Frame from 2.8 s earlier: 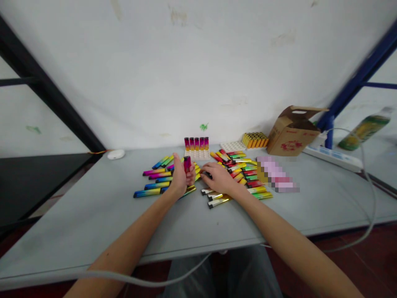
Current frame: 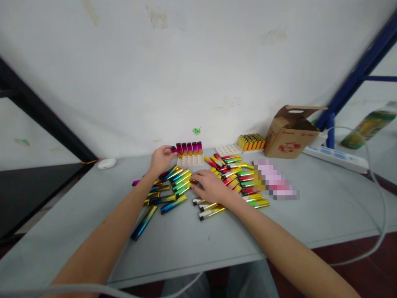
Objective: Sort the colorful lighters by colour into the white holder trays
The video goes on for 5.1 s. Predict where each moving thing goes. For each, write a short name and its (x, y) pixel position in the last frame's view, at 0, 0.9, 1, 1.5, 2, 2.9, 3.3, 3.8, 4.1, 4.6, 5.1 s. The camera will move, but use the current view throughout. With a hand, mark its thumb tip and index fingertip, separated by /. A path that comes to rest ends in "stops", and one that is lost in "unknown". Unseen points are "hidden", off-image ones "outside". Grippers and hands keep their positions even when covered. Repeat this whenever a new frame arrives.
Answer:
magenta and gold lighter: hidden hidden hidden hidden (164, 170) (180, 179) (160, 172) (171, 183) (178, 187) (179, 189) (176, 185)
left hand: (176, 154)/(174, 150) (170, 165)/(168, 166) (165, 168)/(163, 168) (165, 173)/(164, 172) (164, 170)/(161, 170) (184, 172)/(184, 169) (161, 159)/(169, 164) (163, 163)/(176, 189) (170, 166)/(184, 192) (176, 167)/(184, 193) (172, 164)/(182, 188)
right hand: (191, 186)/(190, 184) (191, 184)/(190, 182) (192, 183)/(192, 183) (192, 185)/(192, 184) (193, 184)/(192, 182) (185, 185)/(183, 186) (200, 169)/(197, 171) (191, 177)/(185, 174) (188, 180)/(183, 181) (189, 181)/(184, 185) (207, 156)/(191, 164)

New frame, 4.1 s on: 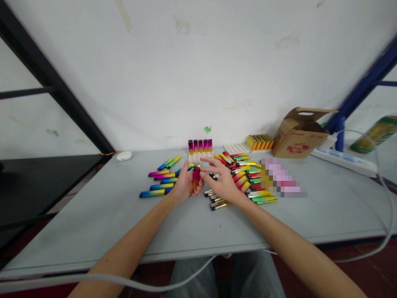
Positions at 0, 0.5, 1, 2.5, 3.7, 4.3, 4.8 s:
magenta and gold lighter: (196, 177) (196, 178) (194, 175) (189, 173) (192, 171) (197, 167) (203, 174)
left hand: (187, 159)/(198, 184) (191, 160)/(197, 185) (188, 157)/(197, 180) (188, 160)/(190, 179) (190, 160)/(196, 175) (204, 168)/(202, 168) (211, 174)/(212, 178)
right hand: (202, 173)/(197, 173) (203, 174)/(198, 177) (221, 151)/(205, 158) (208, 174)/(208, 165) (207, 175)/(207, 173) (210, 165)/(206, 162) (205, 169)/(204, 164)

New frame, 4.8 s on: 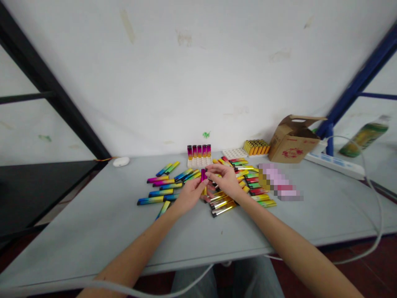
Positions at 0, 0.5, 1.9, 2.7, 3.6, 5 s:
magenta and gold lighter: (204, 180) (205, 178) (194, 153) stops
magenta and gold lighter: (163, 183) (163, 183) (163, 183) (163, 183) (163, 183) (194, 167)
left hand: (212, 179)/(212, 183) (207, 174)/(209, 180) (194, 178)/(195, 180) (195, 178)/(195, 180) (193, 181)/(186, 173) (194, 168)/(186, 166)
right hand: (206, 175)/(205, 169) (207, 172)/(208, 167) (197, 151)/(194, 148) (198, 151)/(194, 148) (217, 170)/(213, 170) (209, 176)/(206, 168)

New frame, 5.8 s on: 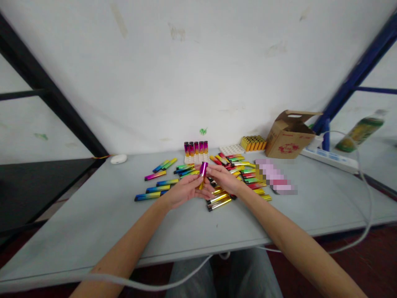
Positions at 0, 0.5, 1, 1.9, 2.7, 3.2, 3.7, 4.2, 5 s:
magenta and gold lighter: (203, 175) (219, 164) (215, 166) (213, 166) (197, 169) (186, 169) (196, 174) (198, 176) (193, 173)
left hand: (206, 178)/(209, 185) (199, 167)/(203, 178) (192, 163)/(196, 174) (196, 166)/(200, 172) (203, 178)/(204, 174) (187, 174)/(185, 178) (198, 179)/(196, 183) (202, 181)/(199, 184) (197, 175)/(199, 179)
right hand: (206, 170)/(198, 171) (216, 155)/(212, 158) (217, 156)/(207, 158) (211, 161)/(209, 162) (212, 160)/(210, 163) (214, 158)/(216, 169) (202, 171)/(198, 174) (203, 170)/(201, 177) (218, 164)/(219, 166)

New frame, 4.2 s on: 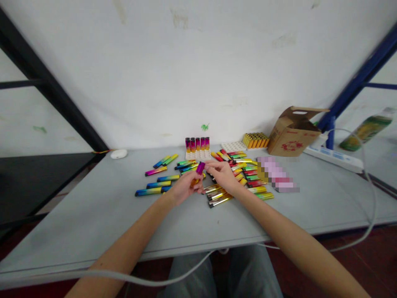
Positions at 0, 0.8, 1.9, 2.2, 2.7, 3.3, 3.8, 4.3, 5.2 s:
magenta and gold lighter: (199, 172) (194, 170) (191, 165) (189, 164) (188, 165) (186, 168) (182, 168) stops
left hand: (203, 177)/(200, 180) (199, 172)/(200, 175) (198, 170)/(200, 165) (196, 166)/(200, 160) (192, 166)/(196, 163) (183, 157)/(193, 167) (180, 155)/(180, 175) stops
right hand: (204, 167)/(202, 173) (219, 160)/(221, 163) (225, 158)/(226, 162) (226, 162)/(232, 167) (224, 159)/(225, 160) (225, 161)/(231, 164) (222, 157)/(221, 158) stops

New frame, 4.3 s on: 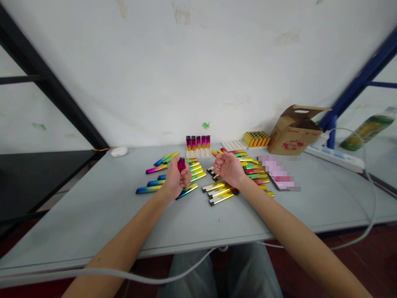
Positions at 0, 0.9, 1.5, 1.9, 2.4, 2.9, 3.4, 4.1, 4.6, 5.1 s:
magenta and gold lighter: (182, 166) (182, 166) (187, 164) (192, 162) (197, 163) (202, 167) (210, 149) (198, 143) stops
left hand: (180, 154)/(181, 173) (182, 154)/(183, 172) (187, 159)/(191, 164) (197, 161)/(199, 162) (203, 165)/(205, 164) (208, 173)/(210, 176) (194, 166)/(195, 161) (194, 168)/(192, 161) (192, 168)/(190, 162) (184, 168)/(182, 160)
right hand: (222, 154)/(219, 156) (222, 153)/(219, 157) (220, 154)/(218, 157) (224, 148)/(208, 153) (209, 162)/(204, 154) (205, 167)/(204, 158) (212, 147)/(212, 141) (202, 143)/(198, 139) (207, 146)/(203, 137) (216, 159)/(213, 161)

